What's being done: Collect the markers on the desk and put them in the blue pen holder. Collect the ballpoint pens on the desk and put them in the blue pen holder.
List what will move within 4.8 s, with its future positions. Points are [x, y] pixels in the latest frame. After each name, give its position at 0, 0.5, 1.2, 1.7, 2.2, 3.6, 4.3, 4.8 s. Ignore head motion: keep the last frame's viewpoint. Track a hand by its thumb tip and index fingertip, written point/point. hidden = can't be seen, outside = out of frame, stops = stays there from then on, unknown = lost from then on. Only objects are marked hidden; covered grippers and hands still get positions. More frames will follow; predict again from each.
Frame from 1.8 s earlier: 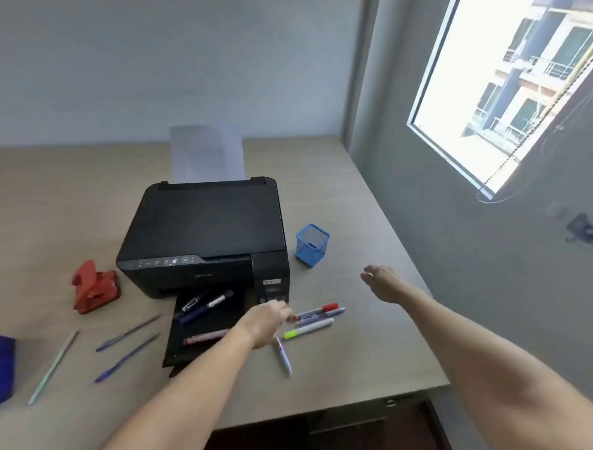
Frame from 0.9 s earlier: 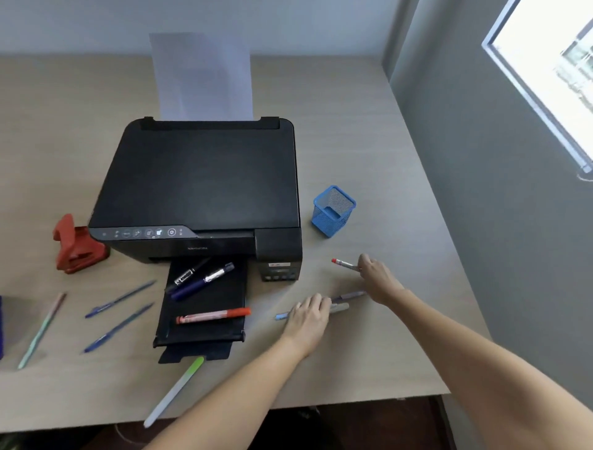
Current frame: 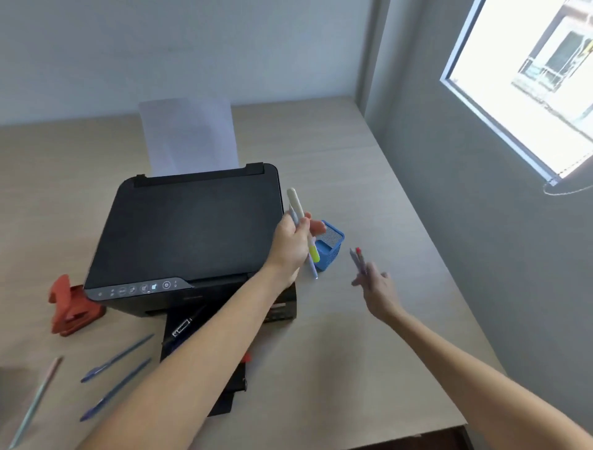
thin white pen with red ends: [360, 259] [352, 229] [337, 242] stops
gray-purple pen: [357, 263] [357, 217] hidden hidden hidden hidden hidden hidden
white highlighter with yellow-green cap: [303, 225] [317, 209] [320, 229] [320, 229] hidden hidden hidden hidden
black marker: [184, 325] [184, 325] [184, 325] [191, 318] [178, 325] [319, 236] hidden hidden
dark blue marker: [202, 327] [202, 327] [202, 327] [202, 327] [202, 327] [340, 209] [325, 227] [325, 227]
red marker: [212, 363] [212, 363] [212, 363] [209, 366] [205, 348] [350, 207] [335, 235] [335, 235]
left hand: [305, 217]/[314, 220] [317, 215]/[324, 213] [268, 246]/[274, 239] [172, 325]/[174, 320] [150, 337]/[148, 338] [309, 220]/[312, 215] [286, 211]/[286, 205] [77, 346]/[80, 345]
right hand: [363, 276]/[361, 276] [343, 228]/[346, 228] [346, 241]/[346, 235] [223, 364]/[217, 354] [231, 350]/[213, 339] [337, 207]/[341, 211] [334, 191]/[336, 185] [144, 305]/[140, 301]

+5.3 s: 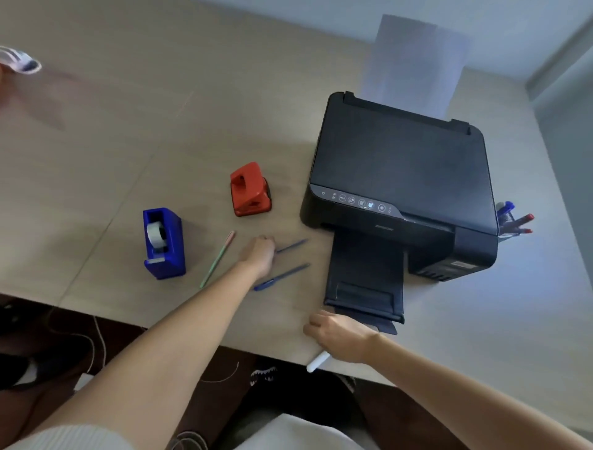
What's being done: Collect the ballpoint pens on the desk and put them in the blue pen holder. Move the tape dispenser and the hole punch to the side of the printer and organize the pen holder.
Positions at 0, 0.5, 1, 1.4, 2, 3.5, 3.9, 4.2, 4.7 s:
white highlighter with green cap: [328, 353] [323, 353] [311, 283] [352, 264] [553, 228] hidden hidden hidden hidden
blue ballpoint pen: [282, 249] [286, 270] [214, 246] [233, 246] [533, 182] hidden hidden hidden hidden
blue ballpoint pen: [282, 276] [286, 273] [216, 249] [233, 248] [553, 184] hidden hidden hidden hidden
pastel green and pink pen: [218, 259] [218, 259] [222, 256] [236, 247] [513, 191] hidden hidden hidden hidden
blue mesh pen holder: [505, 226] [505, 226] [505, 226] [505, 226] [505, 226] [504, 215] [495, 197] [496, 198] [500, 194]
left hand: [270, 253]/[269, 252] [280, 277]/[272, 269] [222, 264]/[206, 259] [229, 260]/[228, 272] [524, 180]/[514, 190] [489, 202]/[490, 208] [485, 183]/[479, 192] [488, 183]/[475, 195] [553, 139]/[546, 159]
right hand: [330, 336]/[318, 333] [331, 355]/[329, 359] [306, 282]/[310, 288] [358, 231]/[356, 252] outside [512, 227]/[509, 224] [503, 209]/[495, 209] [501, 210]/[495, 205] [583, 183]/[566, 169]

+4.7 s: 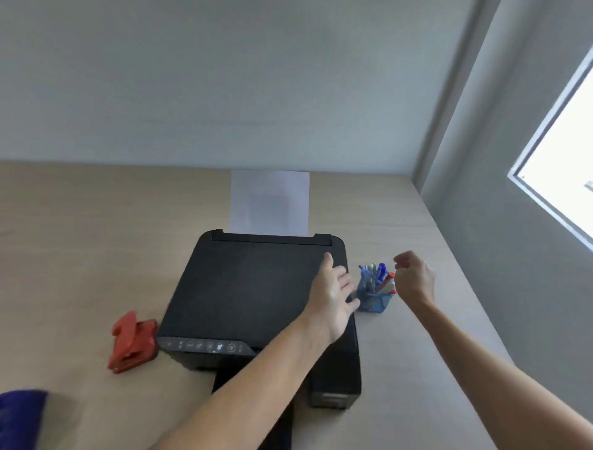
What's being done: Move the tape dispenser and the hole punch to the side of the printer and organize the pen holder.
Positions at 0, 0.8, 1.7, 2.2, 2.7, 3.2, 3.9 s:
blue tape dispenser: [20, 420] [17, 435] [116, 339] [406, 404] [372, 351] [372, 349] [376, 364]
red hole punch: [132, 342] [111, 349] [173, 245] [422, 293] [413, 328] [400, 320] [401, 320]
left hand: [332, 259]/[350, 269] outside [45, 383]/[41, 386] [409, 420]/[392, 423] [388, 371]/[371, 366] [391, 371]/[365, 358] [371, 319]/[359, 296]
right hand: [408, 275]/[395, 263] [91, 354]/[122, 339] [174, 247]/[173, 250] [435, 295]/[434, 301] [418, 324]/[422, 322] [410, 323]/[410, 325] [368, 264]/[363, 267]

